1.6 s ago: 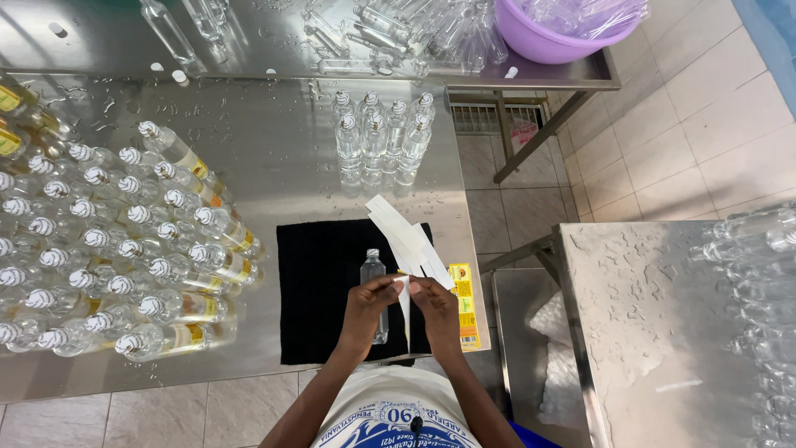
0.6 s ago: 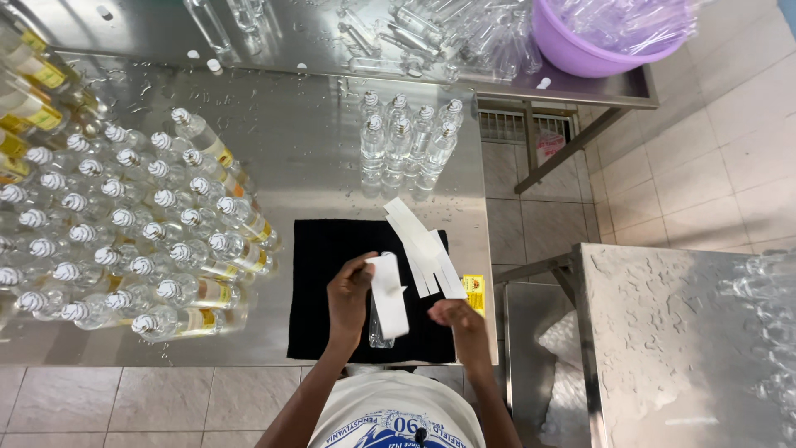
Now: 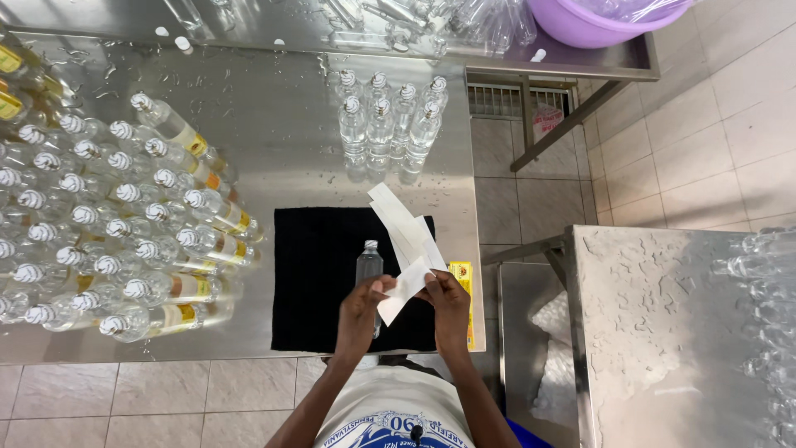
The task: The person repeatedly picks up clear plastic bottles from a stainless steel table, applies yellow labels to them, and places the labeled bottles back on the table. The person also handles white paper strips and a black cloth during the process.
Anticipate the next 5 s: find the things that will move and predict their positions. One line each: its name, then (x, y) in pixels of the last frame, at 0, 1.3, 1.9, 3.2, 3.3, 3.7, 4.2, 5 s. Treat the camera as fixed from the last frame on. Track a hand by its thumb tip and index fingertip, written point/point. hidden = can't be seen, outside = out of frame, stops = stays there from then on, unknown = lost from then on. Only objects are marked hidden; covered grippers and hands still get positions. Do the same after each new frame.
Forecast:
clear plastic bottle: (369, 280) (369, 280) (369, 280) (369, 280) (369, 280) (371, 287) (345, 287) (259, 337)
yellow label: (404, 290) (503, 266) (359, 301) (370, 310) (370, 310) (373, 309) (367, 310) (296, 337)
white backing paper strip: (404, 290) (395, 218) stops
left hand: (380, 284)/(391, 274) (421, 250)/(419, 249) (350, 296)/(354, 300) (361, 309)/(350, 311) (360, 310)/(349, 311) (364, 311)/(343, 305) (353, 316)/(341, 294) (303, 353)/(286, 316)
right hand: (428, 276)/(422, 271) (515, 280)/(509, 278) (405, 326)/(390, 324) (380, 317)/(381, 326) (381, 316)/(382, 325) (358, 325)/(394, 312) (345, 332)/(390, 303) (296, 364)/(295, 299)

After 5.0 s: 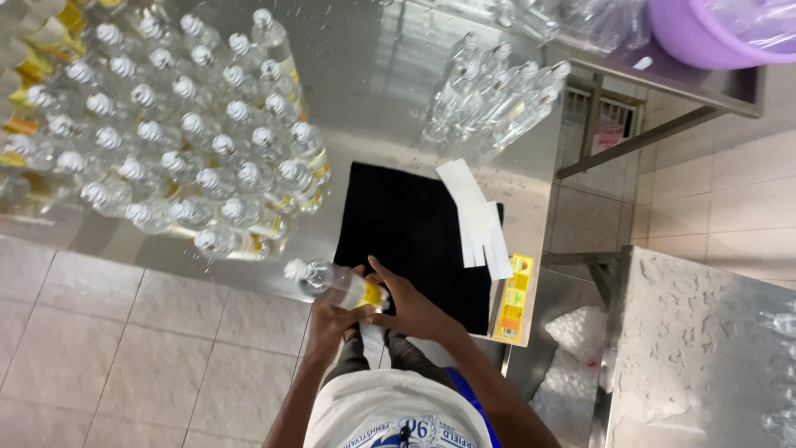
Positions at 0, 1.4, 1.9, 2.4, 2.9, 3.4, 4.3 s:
clear plastic bottle: (338, 286) (282, 251) stops
clear plastic bottle: (520, 119) (430, 261) stops
yellow label: (367, 294) (295, 253) stops
yellow label: hidden (521, 281) (518, 299) (529, 300) (470, 286) (458, 297) (435, 281)
white backing paper strip: hidden hidden hidden hidden (470, 286) (458, 297) (422, 271)
left hand: (375, 310)/(360, 271) (434, 291)/(425, 263) (442, 298)/(434, 270) (451, 301)/(451, 277) (447, 269)/(449, 269) (441, 283)/(444, 274) (398, 255)/(394, 236)
right hand: (366, 319)/(374, 257) (511, 285)/(518, 286) (523, 306)/(528, 303) (539, 311)/(537, 308) (465, 313)/(479, 300) (443, 293)/(454, 272) (479, 310)/(475, 316)

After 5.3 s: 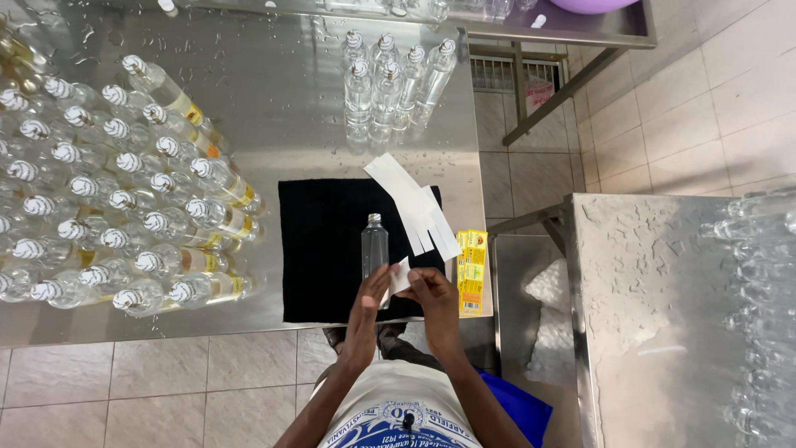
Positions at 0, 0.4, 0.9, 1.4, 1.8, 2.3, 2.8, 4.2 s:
clear plastic bottle: (374, 255) (374, 255) (374, 255) (374, 255) (374, 255) (374, 255) (374, 255) (350, 257)
yellow label: (398, 279) (421, 282) (493, 244) (499, 253) (407, 255) (378, 275) (374, 283) (370, 281)
white backing paper strip: (398, 279) (416, 276) (403, 203) (394, 195) stops
left hand: (366, 298)/(387, 264) (411, 268)/(422, 252) (379, 181)/(378, 178) (468, 274)/(470, 246) (405, 265)/(410, 263) (364, 280)/(357, 271) (363, 286)/(355, 283) (346, 293)/(342, 274)
right hand: (413, 273)/(406, 275) (422, 271)/(418, 268) (531, 268)/(527, 265) (515, 261)/(510, 263) (416, 272)/(411, 256) (394, 282)/(393, 288) (389, 285)/(391, 291) (353, 306)/(382, 276)

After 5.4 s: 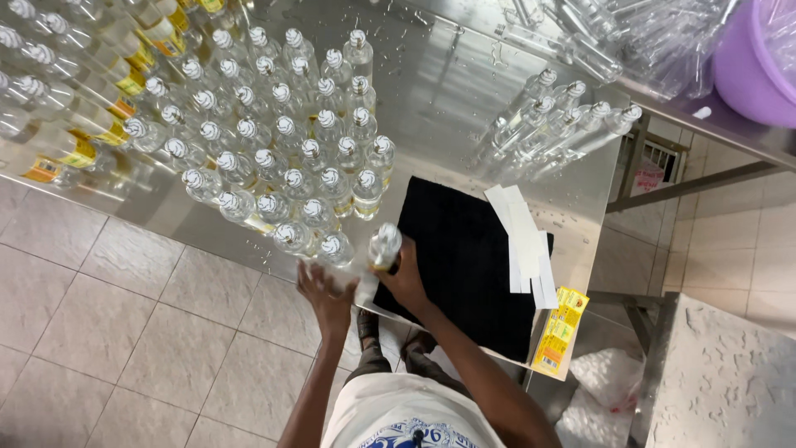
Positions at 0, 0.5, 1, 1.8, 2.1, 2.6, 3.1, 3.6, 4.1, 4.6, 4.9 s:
clear plastic bottle: (384, 249) (354, 231) (358, 225) stops
clear plastic bottle: (603, 132) (603, 132) (603, 132) (489, 276) stops
yellow label: (381, 265) (372, 248) (363, 230) stops
yellow label: hidden hidden hidden hidden (573, 327) (573, 333) (564, 332) (588, 339) (541, 332) (512, 329) (521, 334)
white backing paper strip: hidden hidden hidden hidden hidden hidden hidden hidden (528, 324) (502, 322) (511, 328)
left hand: (358, 281)/(305, 259) (341, 265)/(284, 254) (351, 295)/(293, 283) (449, 290)/(431, 264) (479, 308)/(466, 273) (499, 319)/(498, 292) (516, 330)/(521, 313) (535, 327)/(530, 313) (521, 318)/(521, 318) (501, 314)/(504, 311) (514, 322)/(518, 318)
right hand: (368, 264)/(392, 233) (344, 242)/(360, 218) (572, 168)/(632, 153) (480, 280)/(491, 284) (521, 290)/(526, 290) (580, 329)/(578, 333) (569, 327)/(575, 327) (572, 344)/(576, 345) (524, 337)/(546, 321) (499, 327)/(511, 308) (524, 329)/(526, 317)

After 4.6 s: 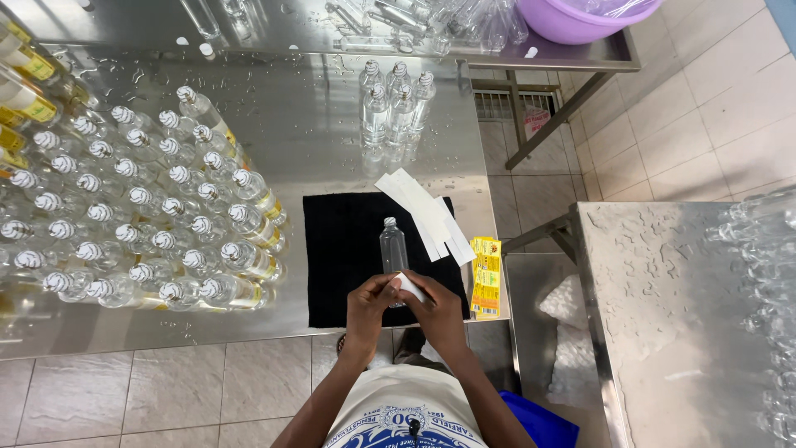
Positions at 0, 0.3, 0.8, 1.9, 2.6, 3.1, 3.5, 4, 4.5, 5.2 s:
yellow label: (409, 289) (419, 289) (415, 272) (473, 265) (536, 251) (474, 251) (400, 257) (401, 278) stops
white backing paper strip: (409, 289) (419, 290) (398, 264) (454, 256) (412, 210) stops
left hand: (396, 281)/(402, 277) (408, 282)/(415, 278) (375, 251)/(373, 240) (468, 258)/(462, 233) (391, 180)/(381, 177) (459, 268)/(461, 251) (391, 266)/(391, 266) (390, 281)/(388, 288) stops
right hand: (399, 293)/(403, 271) (422, 284)/(421, 273) (449, 308)/(445, 305) (473, 256)/(465, 246) (564, 264)/(560, 262) (489, 257)/(485, 252) (425, 294)/(415, 292) (416, 282)/(418, 287) (411, 282)/(412, 285) (409, 280)/(410, 286)

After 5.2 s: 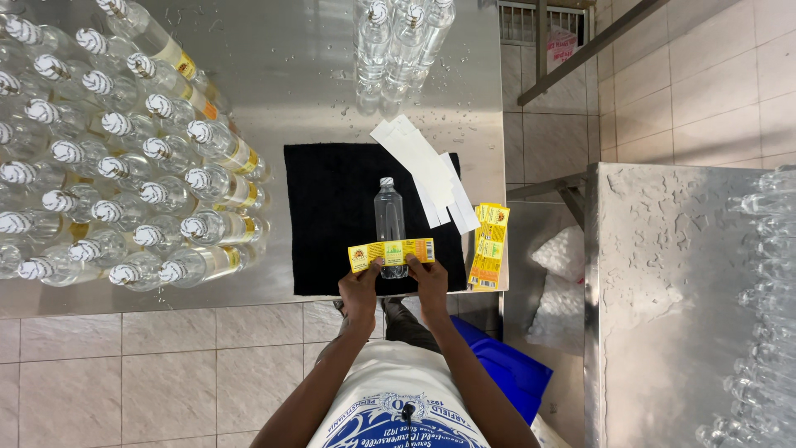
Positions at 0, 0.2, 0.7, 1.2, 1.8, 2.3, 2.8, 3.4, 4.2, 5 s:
clear plastic bottle: (391, 228) (392, 227) (355, 228) (320, 279) (217, 302) (201, 301) (176, 281) stops
clear plastic bottle: (405, 45) (405, 45) (405, 45) (405, 45) (405, 50) (416, 59) (378, 251) (381, 242) stops
yellow label: (392, 253) (395, 251) (384, 251) (345, 296) (237, 291) (219, 292) (196, 279) (208, 276) stops
yellow label: hidden hidden hidden hidden (468, 263) (468, 263) (468, 263) (487, 244) (518, 257) (409, 292)
left hand: (381, 257)/(377, 259) (380, 257)/(367, 252) (378, 259)/(371, 249) (367, 303)/(343, 274) (260, 284)/(215, 290) (237, 281)/(184, 294) (220, 260)/(164, 268) (347, 286)/(311, 269) (456, 257)/(450, 234) (387, 263)/(390, 250)
right hand: (405, 253)/(406, 257) (385, 265)/(412, 249) (369, 283)/(405, 244) (339, 313)/(345, 263) (392, 92)/(425, 61) (388, 81)/(436, 62) (375, 269)/(391, 261) (477, 242)/(486, 237) (490, 261)/(491, 269) (395, 272)/(399, 249)

